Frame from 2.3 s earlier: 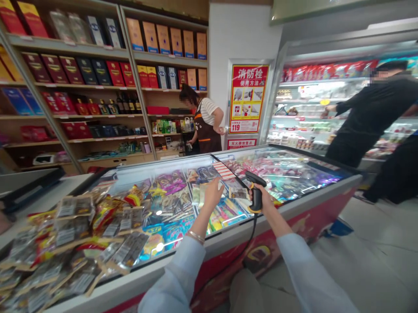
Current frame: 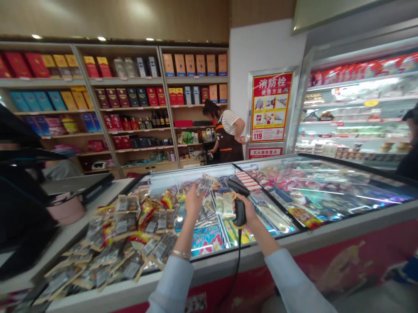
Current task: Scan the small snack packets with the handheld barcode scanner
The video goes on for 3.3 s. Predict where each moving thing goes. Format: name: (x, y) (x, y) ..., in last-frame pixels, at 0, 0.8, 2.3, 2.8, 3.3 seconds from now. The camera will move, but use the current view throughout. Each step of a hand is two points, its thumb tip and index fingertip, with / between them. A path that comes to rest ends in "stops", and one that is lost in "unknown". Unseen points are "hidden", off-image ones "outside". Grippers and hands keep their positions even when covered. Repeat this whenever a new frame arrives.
black and yellow barcode scanner: hidden (223, 216) hidden (185, 215) (207, 200)
small clear brown snack packet: (205, 184) (192, 201) (131, 194) (127, 196) hidden
left hand: (202, 190)/(200, 186) (193, 203)/(190, 198) (134, 197)/(135, 197) (133, 199)/(134, 199) (159, 184)/(157, 177)

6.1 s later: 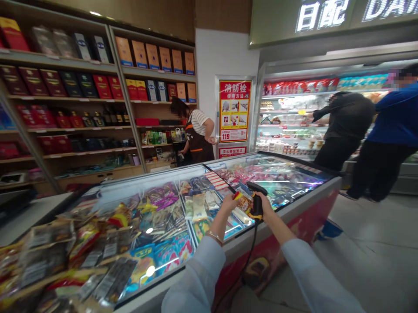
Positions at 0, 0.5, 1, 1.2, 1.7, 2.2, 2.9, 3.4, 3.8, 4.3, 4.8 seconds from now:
black and yellow barcode scanner: (257, 201) (222, 207) (184, 214) (182, 218) (181, 220) (180, 220) (153, 229) (152, 231) (152, 232) stops
yellow and red snack packet: (243, 203) (182, 207) (146, 205) (145, 204) (146, 202) (126, 209) (86, 222) (98, 221) stops
small clear brown snack packet: hidden hidden hidden hidden hidden hidden hidden (51, 237) (51, 237) (52, 234) (63, 232)
left hand: (241, 201)/(240, 199) (186, 204)/(184, 202) (154, 205)/(150, 206) (153, 206)/(148, 206) (152, 205)/(147, 205) unknown

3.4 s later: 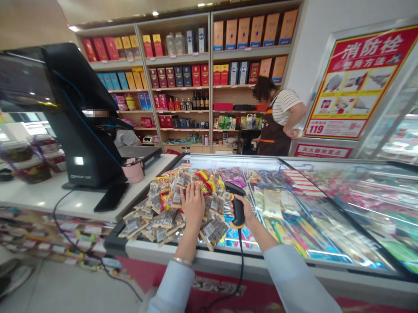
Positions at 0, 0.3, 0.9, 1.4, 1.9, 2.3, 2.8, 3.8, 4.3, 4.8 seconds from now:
black and yellow barcode scanner: (237, 206) (238, 206) (235, 206) (235, 206) (240, 204) (239, 206) (239, 206) (347, 222) (375, 229) (373, 230)
small clear brown snack packet: (182, 180) (182, 180) (182, 178) (184, 179) (202, 174) (200, 175) (200, 175) (282, 203) (311, 209) (311, 213)
left hand: (201, 193)/(200, 185) (201, 193)/(198, 184) (190, 182)/(182, 175) (189, 183)/(182, 176) (201, 182)/(196, 175) (200, 181)/(194, 176) (200, 182)/(195, 176) (285, 207)/(278, 200) (310, 215)/(307, 207) (315, 220)/(308, 209)
right hand: (234, 195)/(233, 200) (234, 195)/(232, 200) (231, 195)/(230, 200) (231, 194)/(230, 199) (239, 194)/(234, 197) (238, 194)/(234, 198) (237, 194)/(233, 199) (342, 209)/(339, 212) (372, 216)/(368, 218) (371, 217)/(367, 219)

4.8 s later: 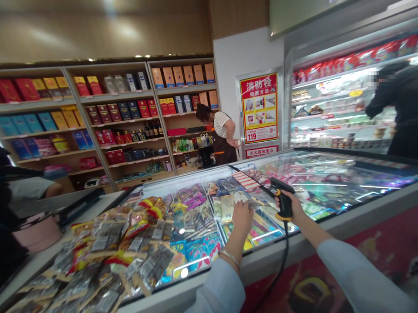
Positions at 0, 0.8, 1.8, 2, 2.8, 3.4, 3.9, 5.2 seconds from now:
black and yellow barcode scanner: (284, 201) (287, 199) (287, 201) (268, 205) (181, 223) (179, 228) (172, 238) (179, 230)
small clear brown snack packet: hidden hidden hidden hidden (107, 233) (122, 224) (122, 223) (124, 217)
left hand: (253, 210)/(248, 202) (255, 214)/(250, 202) (250, 206)/(244, 197) (221, 195)/(218, 185) (116, 236)/(98, 236) (127, 225)/(113, 224) (129, 226)/(111, 218) (128, 222)/(114, 210)

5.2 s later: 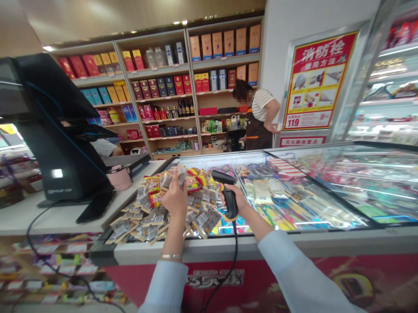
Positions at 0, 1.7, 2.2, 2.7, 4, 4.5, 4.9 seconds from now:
black and yellow barcode scanner: (229, 197) (338, 200) (340, 200) hidden (224, 200) (223, 201) (223, 203)
small clear brown snack packet: (182, 177) (303, 199) (297, 199) hidden hidden hidden hidden
left hand: (185, 181)/(174, 170) (307, 208)/(301, 197) (300, 207)/(300, 195) (213, 178)/(212, 170) (173, 185)/(168, 177) (174, 185)/(167, 177) (170, 186)/(166, 175)
right hand: (225, 184)/(223, 190) (337, 190)/(335, 191) (336, 190)/(333, 192) unknown

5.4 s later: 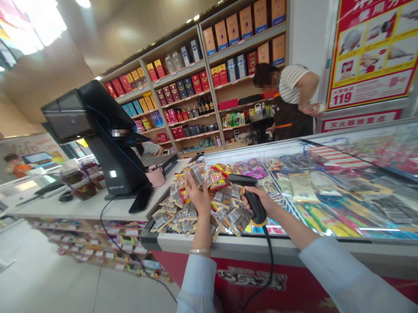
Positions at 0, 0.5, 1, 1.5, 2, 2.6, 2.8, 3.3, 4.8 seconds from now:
black and yellow barcode scanner: (252, 201) (253, 200) (254, 200) (254, 201) (263, 194) outside outside outside (363, 188)
small clear brown snack packet: (197, 176) (196, 176) (196, 175) (196, 176) (201, 170) (322, 196) (356, 208) (361, 207) hidden
left hand: (203, 181)/(189, 172) (204, 181)/(189, 172) (203, 182)/(188, 172) (203, 182)/(188, 172) (210, 179)/(196, 166) (332, 208)/(315, 186) (362, 220)/(345, 194) (366, 223)/(371, 207) (243, 186)/(245, 172)
right hand: (244, 188)/(244, 194) (245, 188)/(244, 194) (245, 188)/(244, 193) (246, 187)/(244, 193) (257, 180)/(256, 188) (412, 180)/(403, 186) outside outside (351, 174)/(349, 178)

